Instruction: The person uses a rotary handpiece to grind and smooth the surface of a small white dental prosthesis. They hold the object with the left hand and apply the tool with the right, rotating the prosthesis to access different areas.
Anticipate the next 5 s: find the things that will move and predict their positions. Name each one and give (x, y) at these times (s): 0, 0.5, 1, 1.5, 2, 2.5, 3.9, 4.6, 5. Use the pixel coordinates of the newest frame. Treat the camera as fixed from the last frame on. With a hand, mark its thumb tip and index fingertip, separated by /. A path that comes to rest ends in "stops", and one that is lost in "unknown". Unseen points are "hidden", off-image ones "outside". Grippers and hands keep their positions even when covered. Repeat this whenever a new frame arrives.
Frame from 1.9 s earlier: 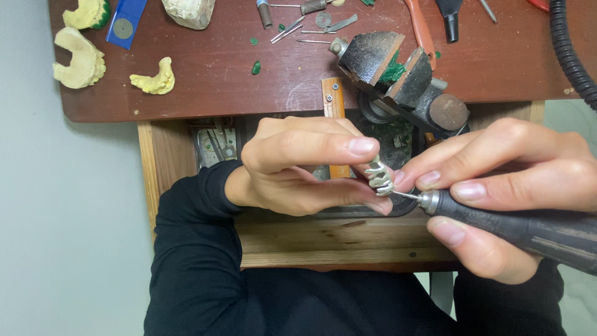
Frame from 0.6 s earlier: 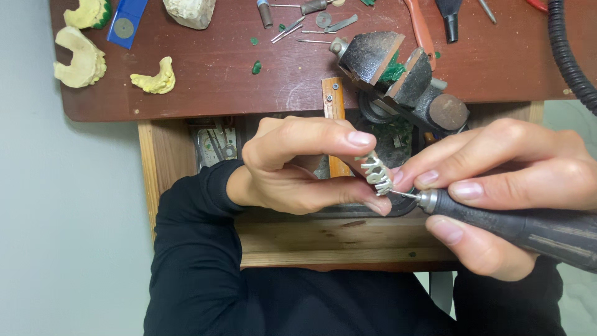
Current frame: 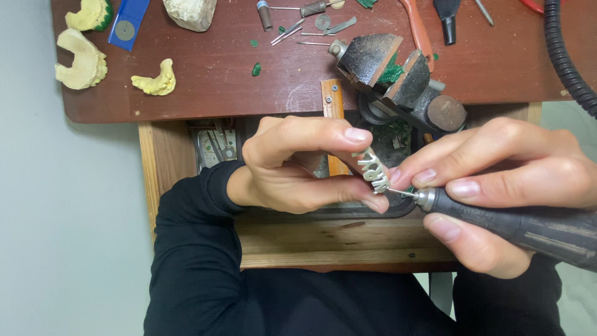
small silvery-white dental prosthesis: (373, 172) (372, 172) (372, 169) (377, 170) (380, 170) (354, 176) (371, 205) (372, 198) (372, 196)
black rotary handpiece: (512, 225) (512, 226) (512, 224) (518, 212) (513, 214) (520, 217) (494, 259) stops
left hand: (379, 198)/(356, 134) (378, 198)/(355, 137) (376, 201)/(358, 133) (377, 214)/(367, 129) (377, 213)/(367, 131) (367, 218)/(328, 141) (356, 211)/(360, 208) (361, 208)/(360, 207) (361, 206)/(361, 206)
right hand: (438, 211)/(461, 194) (438, 213)/(463, 195) (438, 211)/(461, 194) (450, 214)/(470, 189) (442, 212)/(460, 188) (451, 219)/(475, 192) (426, 241)/(447, 223) (415, 235)/(448, 220) (414, 230)/(446, 220)

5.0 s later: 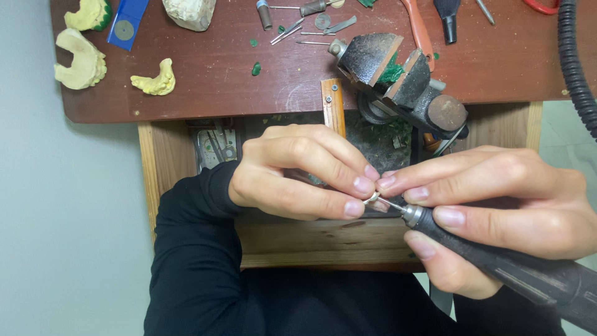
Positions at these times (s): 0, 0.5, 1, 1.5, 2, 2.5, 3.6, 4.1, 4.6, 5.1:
small silvery-white dental prosthesis: (372, 198) (373, 198) (357, 204) (354, 204) (355, 204) (354, 203) (358, 198) (382, 188) (387, 187) (380, 187)
black rotary handpiece: (495, 259) (495, 259) (509, 241) (505, 239) (504, 239) (504, 242) (518, 236) (526, 224) (529, 222) (509, 246)
left hand: (361, 208)/(361, 208) (362, 211)/(359, 208) (373, 203)/(367, 189) (384, 220)/(362, 191) (384, 219)/(358, 191) (373, 213)/(357, 190) (372, 212)/(354, 181) (394, 200)/(377, 183) (388, 197)/(378, 179) (381, 209)/(371, 185)
right hand: (414, 231)/(446, 221) (416, 229)/(446, 219) (440, 223)/(463, 211) (436, 226)/(457, 210) (432, 224)/(458, 209) (432, 227)/(453, 211) (444, 228)/(473, 210) (461, 221)/(485, 199) (459, 219)/(487, 199) (438, 223)/(466, 207)

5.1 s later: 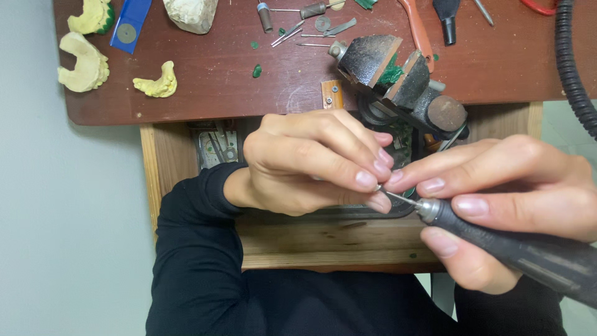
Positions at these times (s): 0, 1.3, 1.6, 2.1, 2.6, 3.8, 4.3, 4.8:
small silvery-white dental prosthesis: (379, 188) (375, 205) (374, 204) (374, 203) (373, 204) (373, 204) (378, 205) (378, 206)
black rotary handpiece: (507, 245) (495, 261) (496, 262) (495, 260) (494, 261) (494, 261) (508, 256) (499, 258)
left hand: (380, 210)/(371, 185) (374, 209)/(365, 212) stops
right hand: (437, 224)/(464, 207) (422, 240)/(446, 222) (424, 236)/(451, 223) (425, 235)/(448, 220) (421, 239)/(447, 222) (420, 235)/(447, 220) (439, 231)/(456, 220) (429, 233)/(455, 221)

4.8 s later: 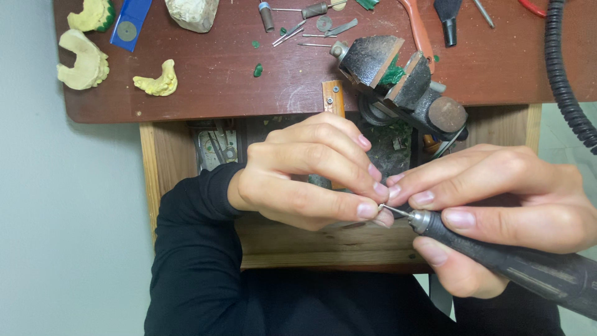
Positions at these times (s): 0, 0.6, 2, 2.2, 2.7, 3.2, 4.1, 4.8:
black rotary handpiece: (501, 259) (500, 259) (496, 257) (497, 256) (497, 257) (497, 259) (511, 262) (501, 271)
left hand: (379, 214)/(370, 211) (384, 218)/(370, 211) (380, 204)/(371, 206) (376, 200)/(372, 205) (376, 198)/(372, 203) (375, 196)/(373, 200) (376, 240)/(369, 195) (379, 243)/(374, 202)
right hand: (430, 233)/(457, 222) (428, 236)/(454, 222) (422, 232)/(449, 217) (421, 232)/(448, 216) (423, 236)/(450, 218) (421, 234)/(450, 219) (446, 234)/(469, 225) (432, 242)/(459, 231)

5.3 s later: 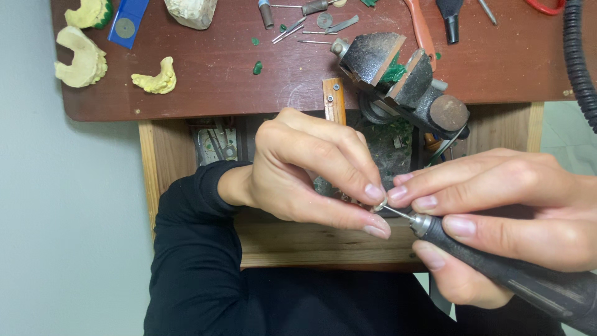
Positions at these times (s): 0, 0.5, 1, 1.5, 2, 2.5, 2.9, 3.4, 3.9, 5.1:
black rotary handpiece: (500, 267) (500, 266) (503, 266) (502, 263) (501, 264) (499, 268) (497, 272) (498, 270) (497, 268) (512, 270)
right hand: (430, 241)/(455, 227) (433, 240)/(455, 225) (435, 237)/(459, 221) (432, 235)/(454, 219) (428, 237)/(456, 223) (423, 242)/(452, 226) (423, 245)/(448, 228) (423, 243)/(450, 226) (423, 243)/(451, 223) (442, 241)/(471, 240)

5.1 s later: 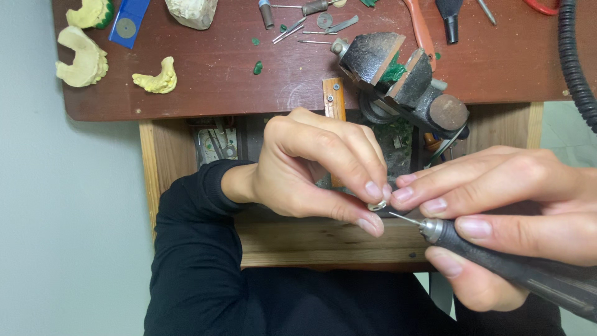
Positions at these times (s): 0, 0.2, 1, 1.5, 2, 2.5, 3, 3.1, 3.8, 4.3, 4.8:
small silvery-white dental prosthesis: (377, 205) (376, 206) (383, 200) (383, 198) (383, 198) (381, 205) (382, 205) (383, 205) (384, 179) (381, 196) (380, 199)
black rotary handpiece: (511, 268) (506, 272) (492, 273) (494, 272) (495, 273) (516, 261) (515, 260) (515, 260) (523, 252) (508, 263) (497, 263)
left hand: (375, 236)/(373, 195) (374, 238)/(372, 202) (383, 231)/(374, 202) (383, 228)/(375, 199) (382, 229)/(376, 202) (375, 209)/(376, 196) (378, 205)/(373, 200) (380, 205)/(376, 200) (390, 193)/(378, 182) (381, 216)/(372, 192) (363, 200)/(372, 200)
right hand: (442, 240)/(471, 238) (440, 240)/(465, 236) (416, 249)/(444, 229) (417, 248)/(445, 228) (421, 247)/(448, 228) (450, 240)/(473, 235) (449, 238)/(470, 232) (449, 237)/(470, 228) (454, 233)/(482, 221) (439, 235)/(465, 222) (425, 241)/(453, 220)

